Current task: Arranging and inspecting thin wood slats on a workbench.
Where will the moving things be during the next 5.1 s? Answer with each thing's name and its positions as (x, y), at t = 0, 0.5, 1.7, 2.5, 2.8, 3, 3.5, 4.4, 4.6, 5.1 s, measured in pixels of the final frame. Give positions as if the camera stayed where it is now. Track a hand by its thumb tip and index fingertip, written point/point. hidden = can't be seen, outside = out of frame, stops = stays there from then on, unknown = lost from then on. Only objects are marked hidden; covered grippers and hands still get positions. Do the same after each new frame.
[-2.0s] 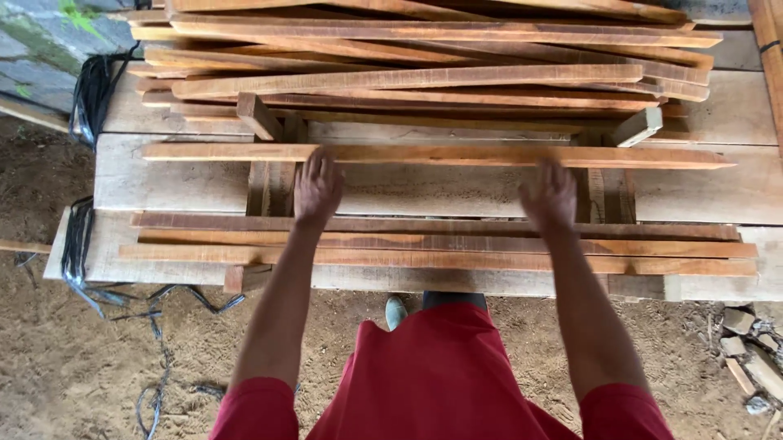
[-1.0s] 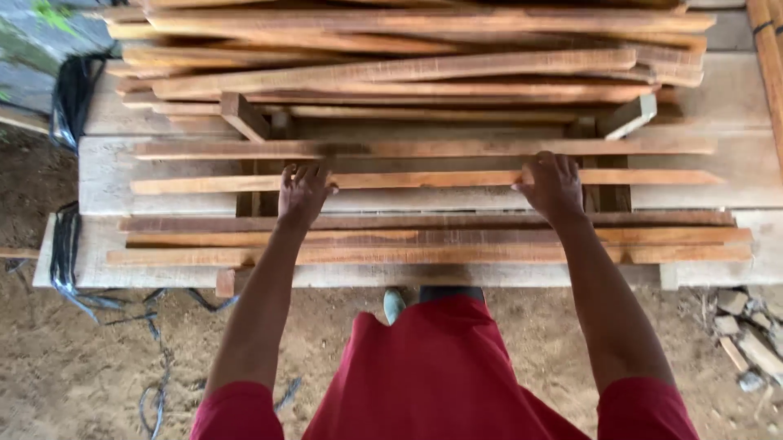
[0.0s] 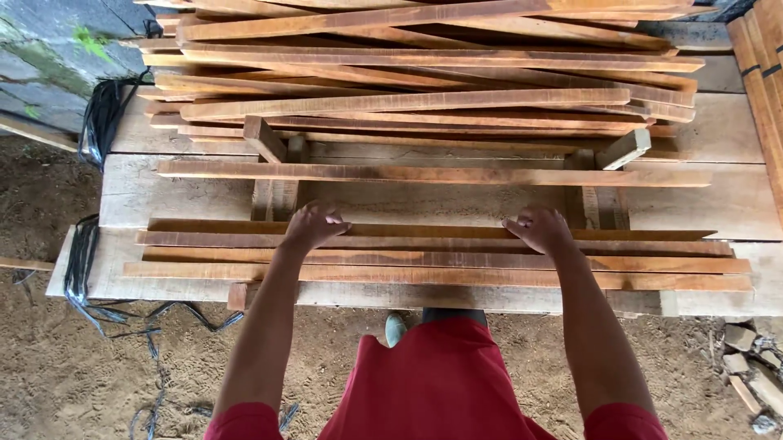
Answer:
light wood slat with pointed end: (428, 230) (431, 227) hidden hidden hidden hidden (435, 205) (429, 199) stops
wood slat with dark patch: (432, 175) (434, 168) (438, 224) (435, 226) (433, 227) (429, 226) (430, 193) (432, 225) (434, 225) (437, 218)
left hand: (350, 225)/(339, 222) (337, 176)/(326, 152) (334, 218)/(329, 215) (343, 222)/(334, 216) (350, 223)/(339, 216) (357, 228)/(339, 218) (353, 204)/(346, 185) (357, 225)/(343, 222) (359, 229)/(341, 227) (361, 218)/(341, 213)
right hand: (507, 226)/(525, 230) (508, 182)/(521, 155) (521, 217)/(530, 219) (516, 224)/(528, 223) (502, 225)/(519, 227) (494, 233)/(514, 227) (494, 207)/(506, 187) (490, 228)/(506, 232) (489, 227)/(508, 233) (490, 225)/(509, 220)

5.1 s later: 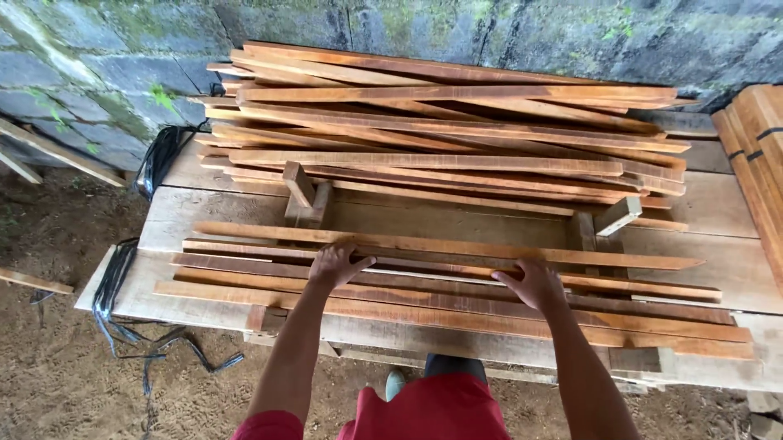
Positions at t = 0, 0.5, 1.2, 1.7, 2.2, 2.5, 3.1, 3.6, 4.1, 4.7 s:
left hand: (375, 261)/(355, 255) (372, 260)/(355, 267) (367, 254)/(354, 260) (362, 256)/(354, 259) (370, 256)/(354, 270) (367, 254)/(349, 275) (365, 254)/(348, 273) (364, 254)/(350, 271) (365, 255)/(349, 269) (360, 248)/(353, 243)
right hand: (496, 278)/(515, 274) (499, 276)/(517, 294) (498, 274)/(514, 289) (499, 277)/(513, 287) (499, 278)/(522, 299) (499, 278)/(523, 301) (500, 276)/(520, 300) (501, 276)/(520, 298) (499, 277)/(517, 298) (497, 273)/(514, 260)

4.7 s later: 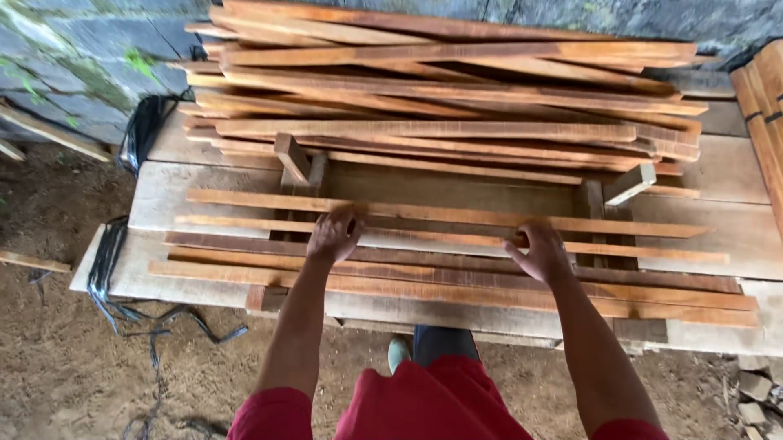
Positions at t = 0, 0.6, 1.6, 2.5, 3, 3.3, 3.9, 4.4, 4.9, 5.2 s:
light wood slat with pointed end: (443, 214) (443, 214) (447, 236) (450, 253) (455, 252) (458, 255) (450, 253) (448, 247) (453, 258) (447, 255)
left hand: (362, 224)/(354, 219) (370, 239)/(350, 251) (361, 222)/(347, 226) (367, 250)/(351, 236) (357, 243)/(356, 229) (345, 238)/(349, 230) (357, 241)/(353, 234) (365, 246)/(349, 232) (363, 242)/(363, 233) (367, 249)/(370, 230)
right hand: (504, 247)/(520, 233) (500, 249)/(518, 265) (517, 240)/(534, 246) (512, 262)/(530, 248) (515, 260)/(533, 245) (518, 260)/(531, 247) (516, 262)/(526, 250) (515, 256)/(528, 241) (517, 257)/(525, 253) (517, 249)/(532, 241)

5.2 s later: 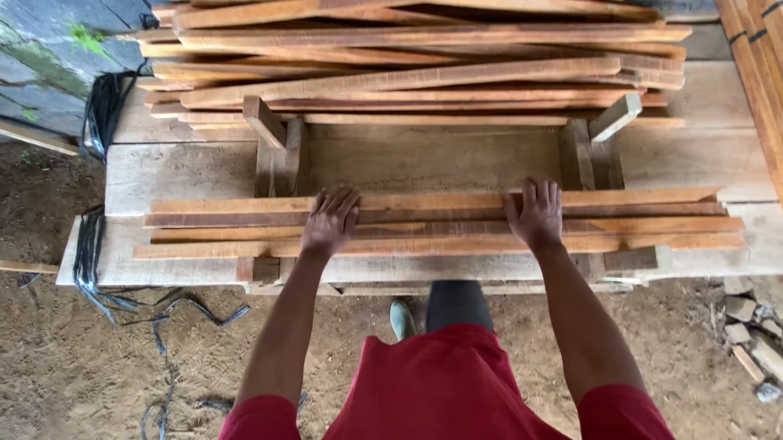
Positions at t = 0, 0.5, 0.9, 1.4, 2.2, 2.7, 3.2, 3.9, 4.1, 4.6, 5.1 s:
light wood slat with pointed end: (436, 202) (430, 204) (417, 206) (423, 202) (447, 224) (441, 228) (424, 170) (422, 136) (430, 132) (447, 139) (444, 142)
bunch of orange wood slats: (438, 237) (438, 237) (438, 237) (425, 227) (450, 239) (442, 235) (424, 171) (422, 142) (431, 141) (445, 152) (442, 161)
left hand: (357, 208)/(359, 189) (371, 220)/(362, 194) (421, 260)/(411, 268) (401, 220)/(408, 223) (415, 253)/(411, 248) (395, 232)/(412, 214) (379, 175)/(398, 162) (403, 145)/(419, 141) (401, 153)/(415, 149) (358, 161)/(365, 164) (340, 171)/(337, 159)
right hand: (507, 195)/(522, 186) (503, 200)/(514, 196) (435, 224)/(464, 208) (428, 221)/(449, 201) (451, 260)/(453, 218) (450, 246)/(449, 217) (440, 180)/(442, 155) (443, 151)/(446, 120) (445, 148)/(449, 118) (512, 162)/(528, 128) (557, 165)/(570, 154)

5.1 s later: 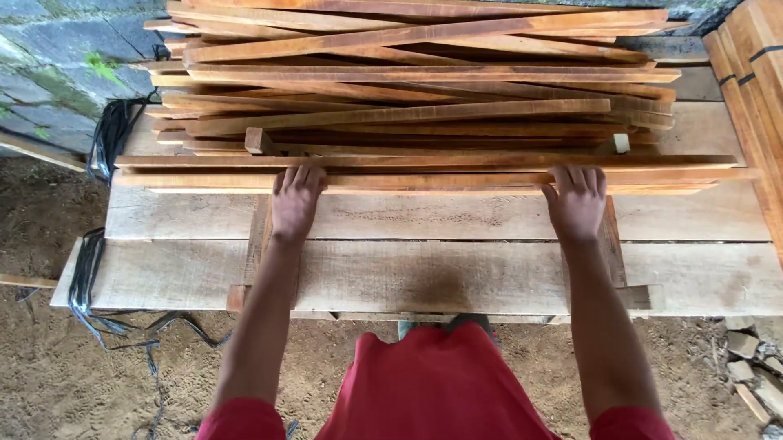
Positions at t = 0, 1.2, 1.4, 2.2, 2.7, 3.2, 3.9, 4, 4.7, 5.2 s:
light wood slat with pointed end: (428, 163) (428, 239) (430, 271) (441, 271) (436, 273) (428, 273) stops
wood slat with dark patch: hidden (431, 166) (431, 166) (431, 166) (431, 166) (431, 166) (428, 150) (432, 176) (431, 255) (436, 267)
left hand: (326, 190)/(323, 178) (349, 261)/(336, 223) (347, 293)/(334, 254) (425, 286)/(428, 264) (334, 260)/(328, 266) (325, 179)/(316, 159) (324, 155)/(317, 146) (328, 179)/(320, 171) (352, 252)/(339, 258) (350, 272)/(339, 257)
right hand: (539, 186)/(550, 175) (506, 258)/(522, 229) (502, 292)/(524, 259) (445, 280)/(449, 272) (534, 264)/(539, 270) (535, 185)/(546, 166) (527, 162)/(535, 148) (536, 182)/(541, 168) (515, 252)/(526, 258) (524, 279)/(535, 260)

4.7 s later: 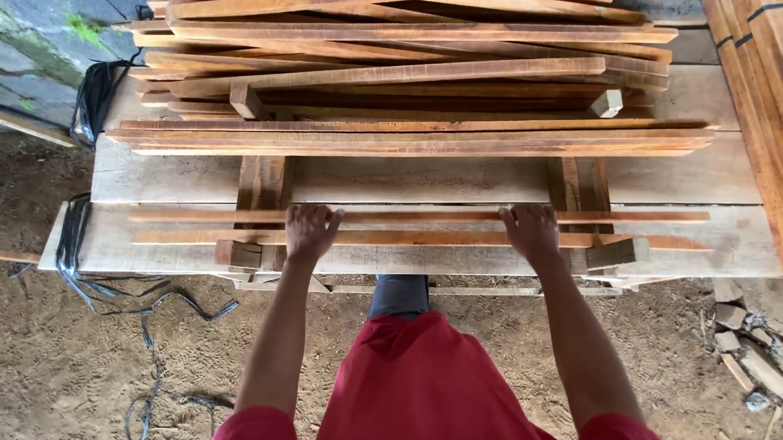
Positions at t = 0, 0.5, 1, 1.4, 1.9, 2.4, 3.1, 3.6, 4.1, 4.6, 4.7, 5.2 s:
wood slat with dark patch: (420, 216) (424, 224) (426, 232) (431, 230) (424, 234) stops
dark brown wood slat: (414, 126) (414, 126) (414, 126) (414, 126) (414, 126) (414, 126) (421, 124) (416, 189) (420, 204) (420, 220) stops
left hand: (341, 212)/(328, 218) (338, 227)/(327, 213) (357, 246)/(346, 221) (398, 239)/(401, 224) (335, 247)/(323, 228) (332, 197)/(327, 182) (318, 146)/(310, 130) (323, 193)/(319, 184) (316, 200)/(313, 199) (376, 220)/(369, 203) (383, 222)/(384, 204) (328, 215)/(324, 211)
right hand: (503, 212)/(514, 218) (509, 232)/(520, 215) (501, 242)/(510, 224) (463, 245)/(460, 227) (506, 250)/(527, 227) (517, 175)/(534, 163) (533, 143)/(538, 136) (518, 193)/(528, 184) (522, 206)/(526, 203) (459, 224)/(466, 219) (445, 225)/(451, 217) (516, 221)/(523, 217)

